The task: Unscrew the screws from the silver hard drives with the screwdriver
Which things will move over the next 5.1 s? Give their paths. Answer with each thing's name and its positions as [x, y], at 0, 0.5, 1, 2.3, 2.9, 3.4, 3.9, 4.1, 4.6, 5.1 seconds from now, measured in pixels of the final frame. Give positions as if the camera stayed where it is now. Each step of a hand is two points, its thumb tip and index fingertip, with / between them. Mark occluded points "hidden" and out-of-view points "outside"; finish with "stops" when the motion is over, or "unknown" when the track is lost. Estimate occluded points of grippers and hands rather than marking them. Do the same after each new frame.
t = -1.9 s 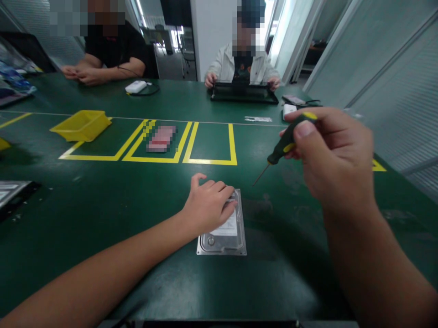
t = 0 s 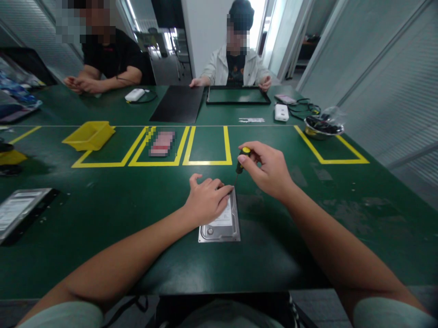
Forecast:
black and yellow screwdriver: [241, 165] [240, 165] [239, 167] [238, 167] [237, 167] [237, 167] [238, 167] [237, 166] [234, 170] [261, 164]
right hand: [241, 157]/[238, 152] [240, 158]/[238, 151] [239, 159]/[239, 153] [241, 163]/[238, 154] [244, 160]/[236, 153] [247, 160]/[233, 151] [238, 159]/[238, 151] [234, 160]/[236, 150] [225, 153]/[236, 152] [251, 159]/[270, 161]

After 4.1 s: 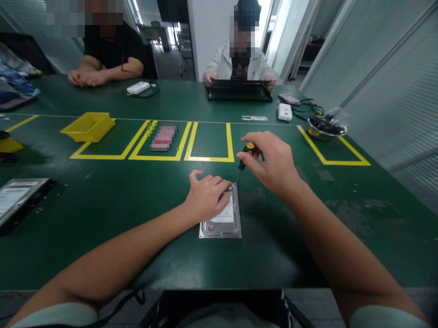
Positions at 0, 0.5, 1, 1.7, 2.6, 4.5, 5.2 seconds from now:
black and yellow screwdriver: [243, 161] [239, 166] [267, 160] [259, 179] stops
left hand: [229, 192]/[231, 187] [229, 192]/[231, 187] [229, 193]/[231, 188] [230, 194]/[229, 188] [193, 182]/[196, 181] [217, 198]/[210, 185] [217, 197]/[209, 185]
right hand: [239, 155]/[242, 144] [231, 147]/[241, 147] [257, 155]/[276, 158] [257, 186]/[262, 184] [256, 188]/[261, 183] [355, 181]/[360, 186] [234, 191]/[234, 195]

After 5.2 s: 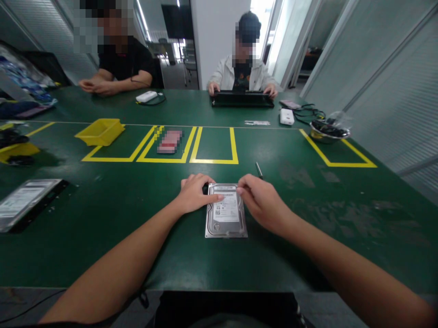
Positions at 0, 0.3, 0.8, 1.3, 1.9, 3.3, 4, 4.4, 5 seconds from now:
left hand: [222, 196]/[214, 186] [220, 193]/[214, 186] [221, 193]/[214, 185] [210, 185]/[212, 173] [220, 198]/[222, 197] [205, 187]/[205, 197] [207, 187]/[209, 188] [208, 190]/[210, 189] [205, 195]/[209, 195]
right hand: [240, 188]/[240, 193] [223, 192]/[224, 197] [221, 191]/[222, 196] [226, 188]/[227, 194] [223, 194]/[226, 200] [223, 204]/[216, 205] [221, 210]/[214, 210] [218, 215]/[213, 215] [210, 236]/[213, 225]

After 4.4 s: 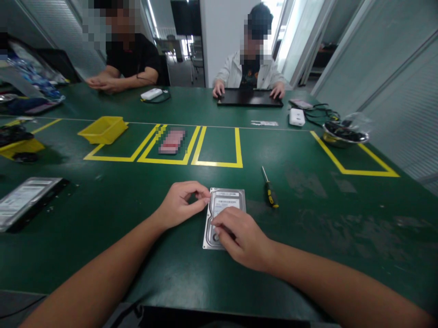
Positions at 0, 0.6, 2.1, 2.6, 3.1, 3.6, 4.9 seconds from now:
left hand: [209, 199]/[211, 199] [205, 205]/[209, 205] [208, 213]/[211, 217] stops
right hand: [218, 230]/[212, 229] [209, 252]/[212, 238] [215, 245]/[210, 231] stops

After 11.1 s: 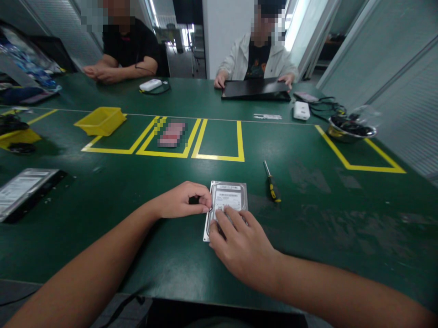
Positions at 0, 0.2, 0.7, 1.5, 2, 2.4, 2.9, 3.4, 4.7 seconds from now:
black and yellow screwdriver: [271, 183] [271, 183] [271, 183] [267, 175] [280, 155] [259, 169] [218, 184] [214, 186] [203, 187]
right hand: [216, 238]/[211, 224] [216, 238]/[211, 224] [239, 198]/[242, 202] [270, 183]/[270, 177] [296, 151]/[298, 145] [284, 160]/[290, 148] [232, 179]/[233, 171] [224, 183]/[225, 176] [214, 191]/[208, 178]

